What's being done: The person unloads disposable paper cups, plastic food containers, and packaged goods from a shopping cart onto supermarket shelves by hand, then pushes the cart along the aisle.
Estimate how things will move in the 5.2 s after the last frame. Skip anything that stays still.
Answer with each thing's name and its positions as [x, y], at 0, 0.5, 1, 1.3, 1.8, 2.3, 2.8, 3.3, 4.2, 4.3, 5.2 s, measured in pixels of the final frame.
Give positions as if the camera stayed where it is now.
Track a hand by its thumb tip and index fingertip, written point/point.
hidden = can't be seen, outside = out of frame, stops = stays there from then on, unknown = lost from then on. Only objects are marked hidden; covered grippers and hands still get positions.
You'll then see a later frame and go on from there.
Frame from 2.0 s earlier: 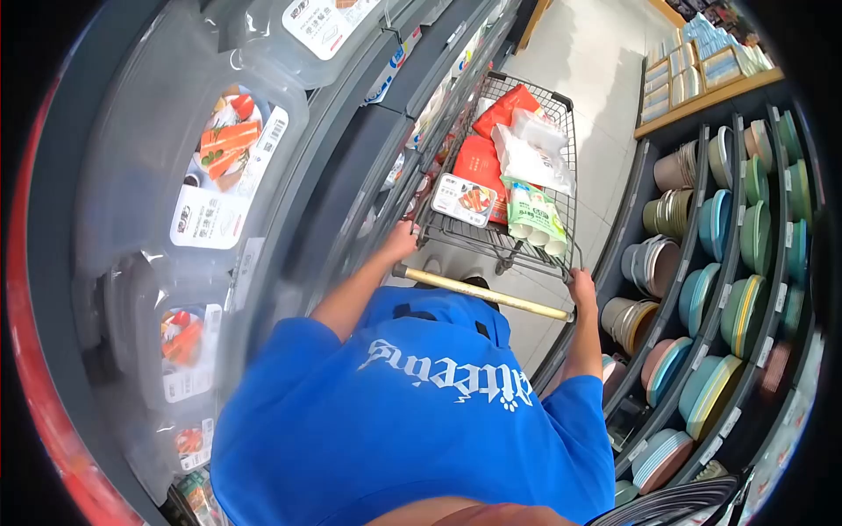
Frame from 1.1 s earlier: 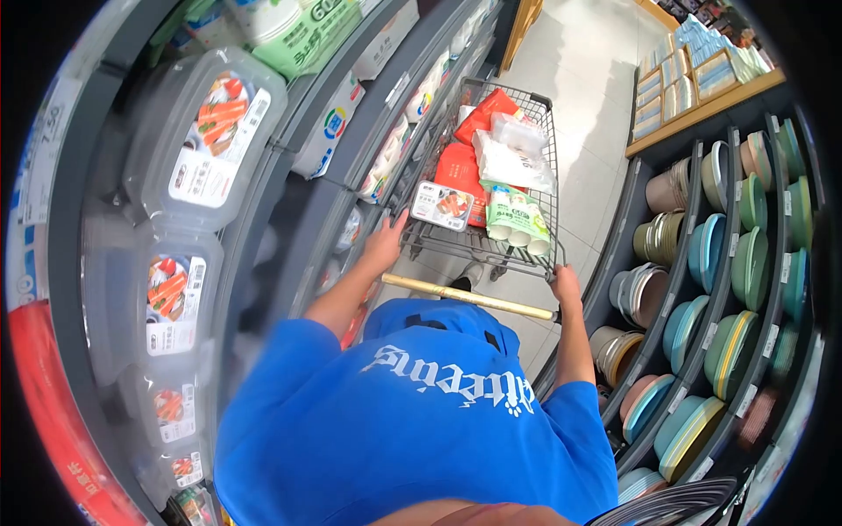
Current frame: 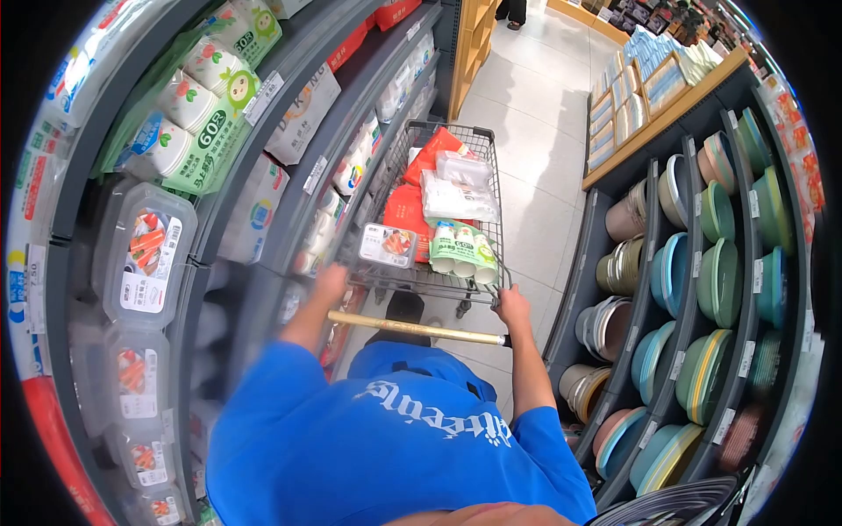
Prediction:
wire shopping cart: [434, 226] [442, 208] [453, 185] [460, 172] [469, 150] [472, 140] [469, 137] [469, 132] [481, 127] stops
green pack of paper cups: [463, 251] [463, 251] [463, 251] [463, 251] [463, 251] [463, 251] [463, 251] [491, 185] [485, 132] [469, 131] [436, 160]
left hand: [349, 291]/[342, 279] [358, 267]/[351, 253] [372, 224]/[367, 215] [382, 199]/[378, 192] [401, 168]/[393, 158] [406, 147]/[403, 140] [406, 152]/[401, 142] [408, 152]/[401, 142] [439, 104]/[428, 92] [433, 112]/[411, 97] [349, 132]/[342, 132]
right hand: [492, 309]/[500, 298] [500, 287]/[507, 275] [515, 250]/[519, 240] [523, 228]/[526, 220] [533, 193]/[536, 188] [540, 177]/[538, 171] [511, 138]/[508, 150] [498, 142]/[491, 153] [481, 118]/[480, 119] [457, 124]/[463, 116] [481, 191]/[487, 177]

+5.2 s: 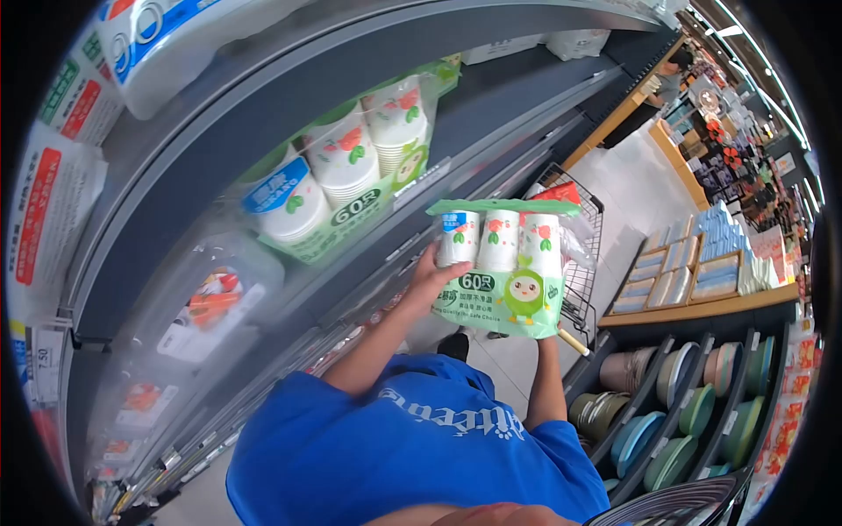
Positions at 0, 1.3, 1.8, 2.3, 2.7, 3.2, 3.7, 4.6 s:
wire shopping cart: [555, 250] [555, 250] [555, 250] [555, 250] [555, 250] [555, 250] [544, 255] [544, 280]
green pack of paper cups: [500, 267] [581, 93] [560, 73] [515, 77] [474, 90] [467, 88] stops
left hand: [468, 266]/[453, 243] [435, 313]/[437, 289] [432, 317]/[435, 296] [424, 319]/[426, 301] [431, 318]/[432, 302] [399, 328]/[399, 315] [423, 336]/[424, 322] [467, 349]/[475, 322]
right hand: [523, 316]/[534, 304] [618, 118]/[641, 89] [578, 92]/[604, 61] [545, 83]/[555, 48] [497, 95]/[509, 58] [548, 277]/[568, 272] [532, 313]/[532, 324] [557, 391]/[564, 392]

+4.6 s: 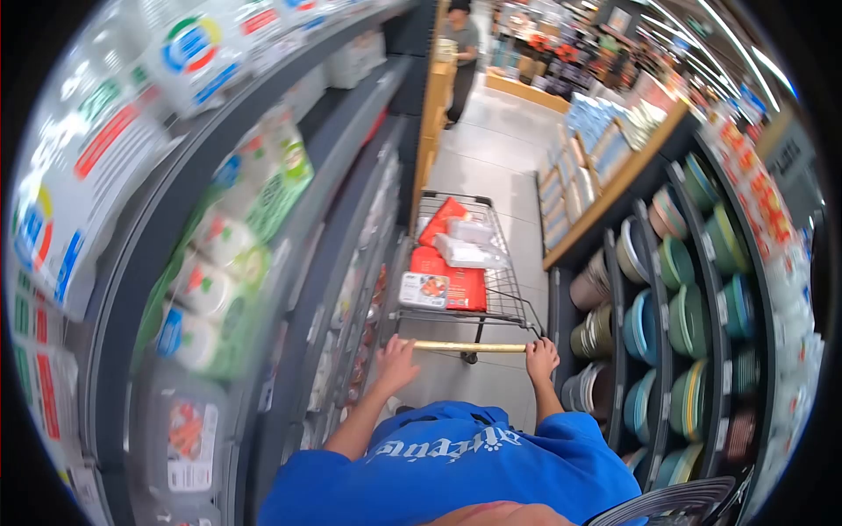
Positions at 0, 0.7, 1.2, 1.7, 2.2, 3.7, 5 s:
wire shopping cart: [460, 270] [474, 291] [478, 354] [454, 409] [405, 455] [380, 486] [393, 463]
pack of clear plastic food containers: [424, 289] [424, 289] [424, 289] [424, 289] [424, 289] [424, 289] [374, 434]
left hand: [420, 367]/[411, 342] [415, 369]/[409, 355] [398, 407]/[389, 395] [379, 452]/[366, 443] [352, 481]/[346, 474] outside outside
right hand: [528, 347]/[536, 343] [497, 350]/[505, 352] [491, 405]/[509, 383] [481, 455]/[496, 436] [458, 485]/[477, 467] outside/[465, 524] [381, 460]/[382, 453]

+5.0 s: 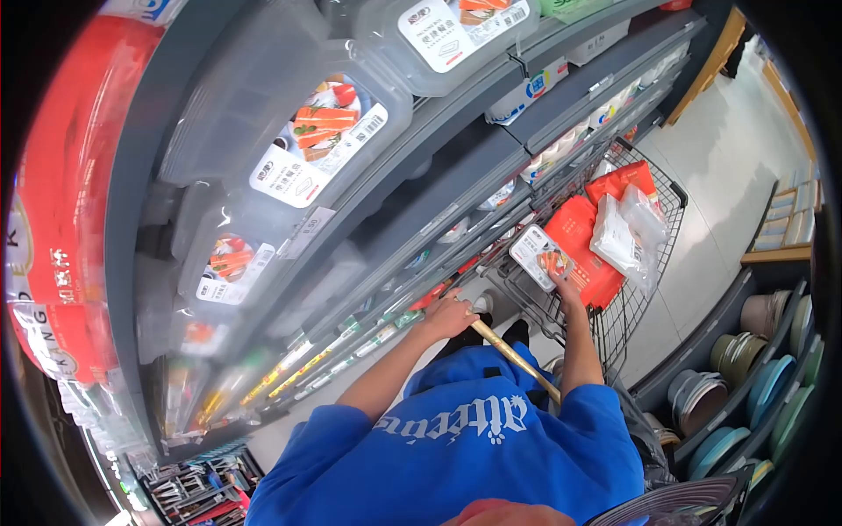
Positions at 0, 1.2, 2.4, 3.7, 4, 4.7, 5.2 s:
wire shopping cart: [588, 263] [588, 268] [569, 260] stops
pack of clear plastic food containers: [542, 256] [582, 256] [288, 178] [280, 191] [280, 195] [271, 189] [256, 201]
left hand: [476, 320]/[467, 312] [485, 321]/[477, 298] [191, 330]/[167, 320] [196, 323]/[170, 318] [203, 329]/[175, 324] [195, 323]/[176, 307] [190, 332]/[162, 309]
right hand: [550, 271]/[551, 268] [588, 307]/[582, 282] [238, 263]/[220, 234] [177, 298]/[197, 250] [184, 298]/[201, 240] [206, 279]/[222, 226] [192, 303]/[235, 259]

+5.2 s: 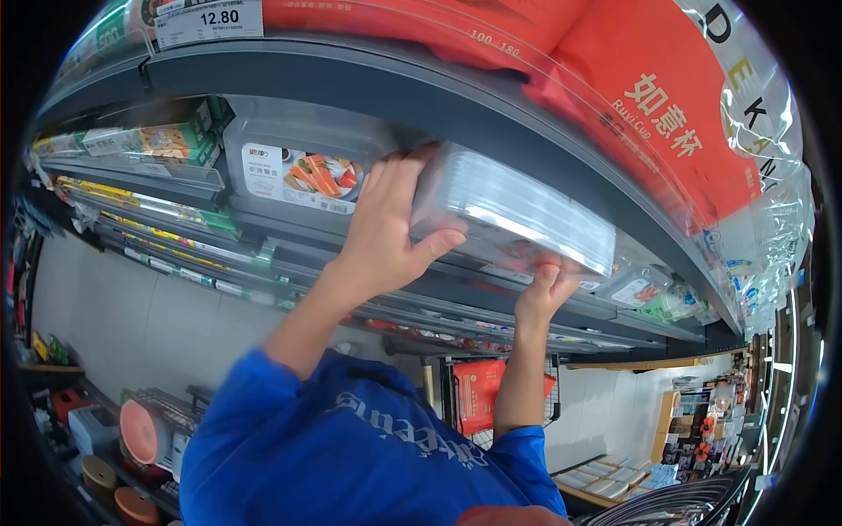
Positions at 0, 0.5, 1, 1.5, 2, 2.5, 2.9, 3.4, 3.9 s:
pack of clear plastic food containers: [516, 214] [511, 225] [423, 363] [392, 294] [376, 278] [376, 274] [379, 270] [379, 270] hidden
left hand: [468, 242]/[433, 149] [450, 238]/[432, 162] [387, 366]/[371, 327] [362, 305]/[347, 267] [351, 264]/[344, 245] [351, 262]/[343, 250] [360, 314]/[354, 306] [560, 498]/[638, 461] [671, 439]/[675, 444]
right hand: [552, 271]/[535, 261] [530, 270]/[540, 251] [434, 372]/[459, 343] [417, 311]/[436, 282] [409, 278]/[419, 270] [409, 287]/[425, 269] [516, 348]/[516, 339] outside/[670, 501] outside

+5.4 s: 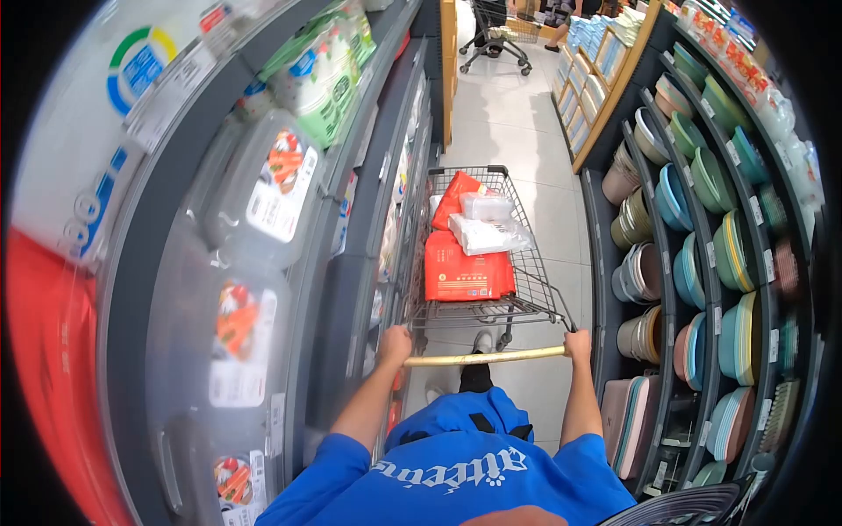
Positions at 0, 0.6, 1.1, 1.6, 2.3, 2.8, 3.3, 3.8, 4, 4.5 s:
wire shopping cart: [480, 260] [492, 215] [490, 180] [482, 153] [475, 124] [478, 111] stops
white DEKANG pack of plastic cups: [487, 237] [487, 237] [487, 237] [487, 237] [487, 237] [487, 237] [487, 237] [487, 237] [489, 158] [489, 159]
left hand: [405, 335]/[407, 337] [412, 283]/[410, 284] [413, 238]/[412, 240] [415, 209]/[414, 211] [425, 176]/[424, 179] [428, 154]/[427, 158] stops
right hand: [568, 334]/[572, 335] [568, 285]/[572, 288] [565, 235]/[567, 240] [559, 202]/[562, 207] [552, 169]/[562, 176] [549, 148]/[553, 162] [545, 142]/[547, 154] [499, 123]/[513, 124] [489, 125]/[499, 134] [491, 120]/[494, 127]

